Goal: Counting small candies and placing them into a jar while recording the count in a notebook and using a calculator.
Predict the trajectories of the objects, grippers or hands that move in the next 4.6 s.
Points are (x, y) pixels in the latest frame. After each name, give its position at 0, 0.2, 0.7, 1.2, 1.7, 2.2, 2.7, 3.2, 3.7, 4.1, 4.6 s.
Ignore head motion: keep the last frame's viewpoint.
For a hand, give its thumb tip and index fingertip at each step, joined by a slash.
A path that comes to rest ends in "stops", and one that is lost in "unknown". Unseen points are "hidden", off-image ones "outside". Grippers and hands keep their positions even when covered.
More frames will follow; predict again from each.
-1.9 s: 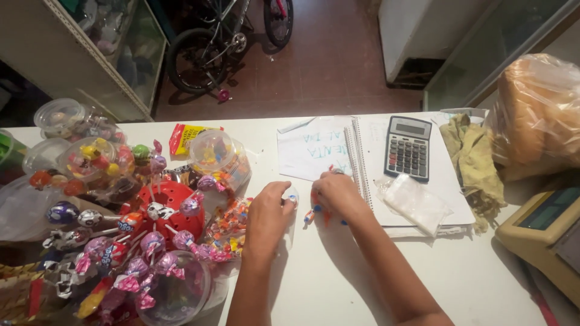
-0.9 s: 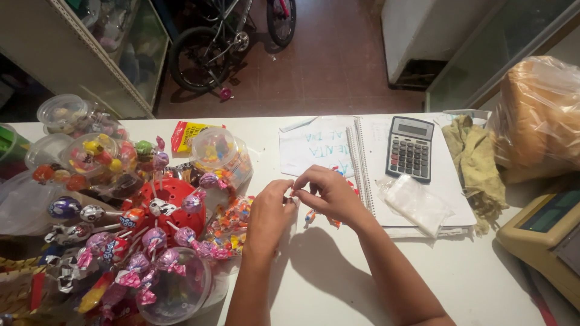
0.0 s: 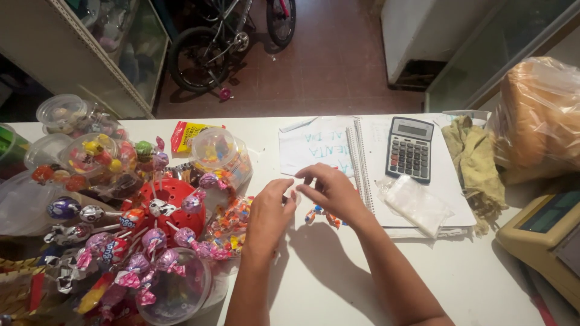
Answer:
orange wrapped candy: hidden hidden (315, 200) (315, 187) (293, 195) (297, 193) (298, 192) (296, 193) (296, 192) (296, 191) hidden
orange wrapped candy: hidden hidden hidden (320, 222) (320, 222) (320, 222) (320, 222) (320, 222) (319, 221) (319, 183) (300, 194)
right hand: (302, 187)/(297, 181) (321, 190)/(318, 183) (326, 202)/(317, 198) (322, 186)/(314, 184) (302, 195)/(295, 194) (305, 198)/(300, 197) (306, 191)/(307, 190) (317, 187)/(310, 183) (330, 231)/(322, 219) (321, 188)/(317, 181) (305, 190)/(297, 187)

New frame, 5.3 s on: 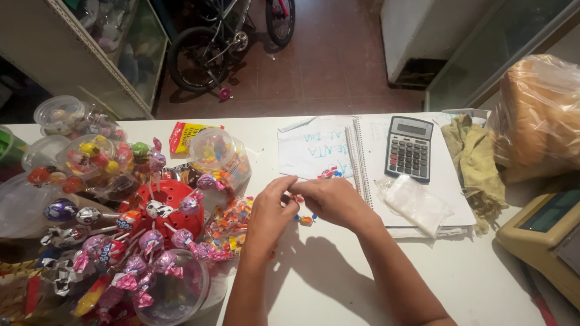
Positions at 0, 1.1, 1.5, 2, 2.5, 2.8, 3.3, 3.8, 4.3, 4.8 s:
small clear plastic bag: (290, 214) (277, 230) (287, 210) (292, 202) (291, 201) (292, 204) (294, 203) (293, 200) (271, 227) (267, 226)
left hand: (293, 201)/(297, 176) (288, 197)/(287, 175) (314, 212)/(294, 179) (310, 203)/(306, 181) (306, 204)/(305, 180) (305, 200)/(309, 181) (313, 204)/(317, 183) (296, 189)/(310, 188) (267, 194)/(268, 195) (245, 200)/(249, 197)
right hand: (306, 196)/(299, 196) (299, 202)/(293, 192) (302, 193)/(296, 188) (301, 200)/(296, 194) (303, 199)/(300, 196) (301, 198)/(295, 194) (305, 200)/(303, 198) (306, 191)/(303, 170) (302, 212)/(298, 191) (316, 200)/(311, 182)

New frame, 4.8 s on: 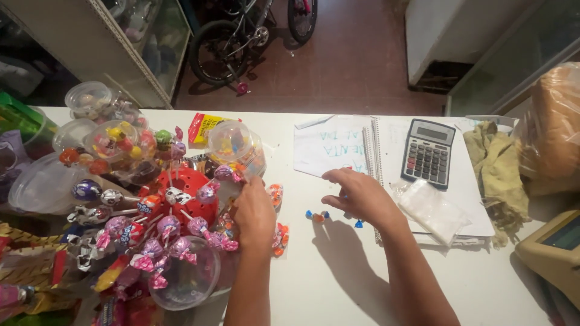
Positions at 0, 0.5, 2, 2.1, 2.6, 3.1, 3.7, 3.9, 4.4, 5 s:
small clear plastic bag: (278, 222) (276, 222) (258, 230) stops
small clear plastic bag: hidden hidden hidden hidden hidden hidden (390, 243) (377, 243) (337, 229) (326, 207)
stack of small plastic bags: (431, 210) (431, 210) (446, 203) (447, 205) (446, 205) (427, 209) (427, 204) (425, 205) (422, 207) (433, 216)
left hand: (259, 195)/(262, 192) (261, 190)/(265, 186) (400, 207)/(395, 203) (400, 211)/(396, 205) (369, 237)/(366, 230) (353, 244)/(354, 237) (382, 222)/(379, 204) (371, 223)/(371, 216) (334, 231)/(331, 228) (322, 205)/(318, 192)
right hand: (329, 199)/(325, 181) (319, 209)/(315, 192) (414, 219)/(412, 209) (413, 217)/(414, 203) (412, 213)/(412, 202) (437, 200)/(440, 197) (427, 206)/(437, 201) (432, 204)/(442, 199) (420, 213)/(431, 201) (334, 193)/(344, 166)

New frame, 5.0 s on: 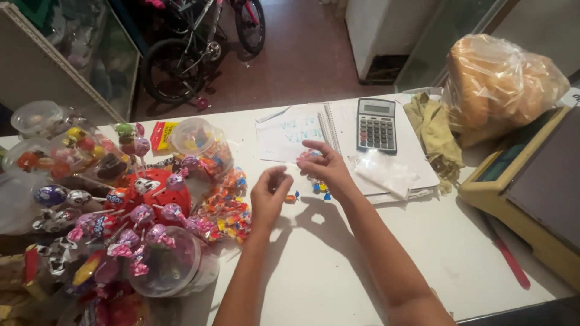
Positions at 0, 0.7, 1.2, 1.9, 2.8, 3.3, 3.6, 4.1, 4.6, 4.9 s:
small clear plastic bag: (294, 181) (298, 175) (294, 177) (302, 183) (295, 182) (291, 175) (290, 175) (286, 149) (293, 174) (276, 182)
left hand: (290, 180)/(285, 169) (293, 159)/(294, 165) (287, 157)/(288, 166) (303, 170)/(299, 167) (292, 160)/(281, 170) (286, 157)/(284, 156) (290, 157)/(290, 154) (290, 157)/(290, 158) (290, 161)/(287, 163) (275, 161)/(273, 162)
right hand: (298, 166)/(304, 143) (304, 152)/(303, 151) (303, 154)/(302, 156) (306, 149)/(309, 149) (292, 166)/(302, 137) (298, 161)/(297, 150) (288, 167)/(290, 161) (289, 164)/(291, 158) (294, 162)/(297, 162) (293, 187)/(293, 179)

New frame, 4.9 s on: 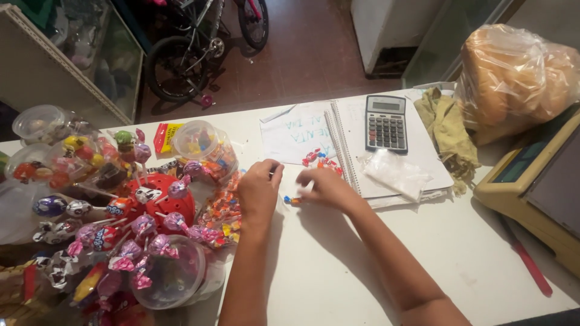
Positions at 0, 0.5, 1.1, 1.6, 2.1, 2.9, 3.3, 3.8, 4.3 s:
small clear plastic bag: (282, 188) (282, 193) (292, 198) (289, 193) (287, 193) (291, 192) (297, 195) stops
orange candy with blue wrapper ends: (295, 201) (297, 188) (297, 180) (294, 179) (286, 183) hidden hidden hidden hidden
red-orange wrapped candy: hidden hidden hidden hidden (322, 167) (313, 157) (294, 171) (298, 168) hidden
left hand: (280, 166)/(278, 167) (281, 168)/(279, 169) (293, 170)/(291, 170) (288, 167)/(288, 168) (283, 171)/(286, 165) (288, 171)/(291, 160) (296, 177)/(298, 160) stops
right hand: (300, 193)/(299, 183) (301, 194)/(301, 193) (298, 178)/(300, 179) (298, 185)/(297, 172) (324, 171)/(324, 165) (315, 163)/(318, 155) (300, 169)/(297, 151) (301, 175)/(294, 155) (316, 185)/(322, 179)

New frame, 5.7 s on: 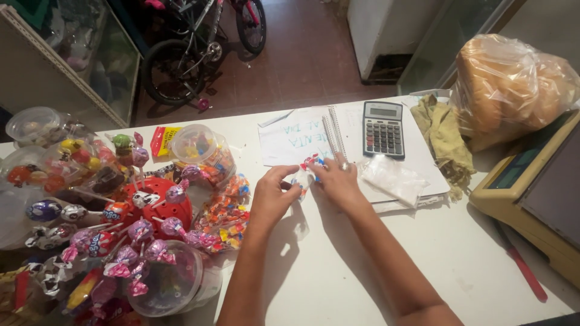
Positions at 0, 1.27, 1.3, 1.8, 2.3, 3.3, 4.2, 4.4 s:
blue and orange wrapped candy: (318, 164) (303, 175) (303, 176) (299, 177) (304, 178) (298, 176) stops
pink-red wrapped candy: (307, 164) (307, 164) (307, 164) (307, 164) (307, 164) (306, 154) (302, 182) (302, 183)
right hand: (318, 182)/(310, 166) (309, 177)/(298, 166) (308, 178)/(296, 168) (318, 173)/(308, 156) (310, 184)/(304, 173) (311, 158)/(307, 150) (327, 180)/(331, 175) (323, 180)/(327, 179)

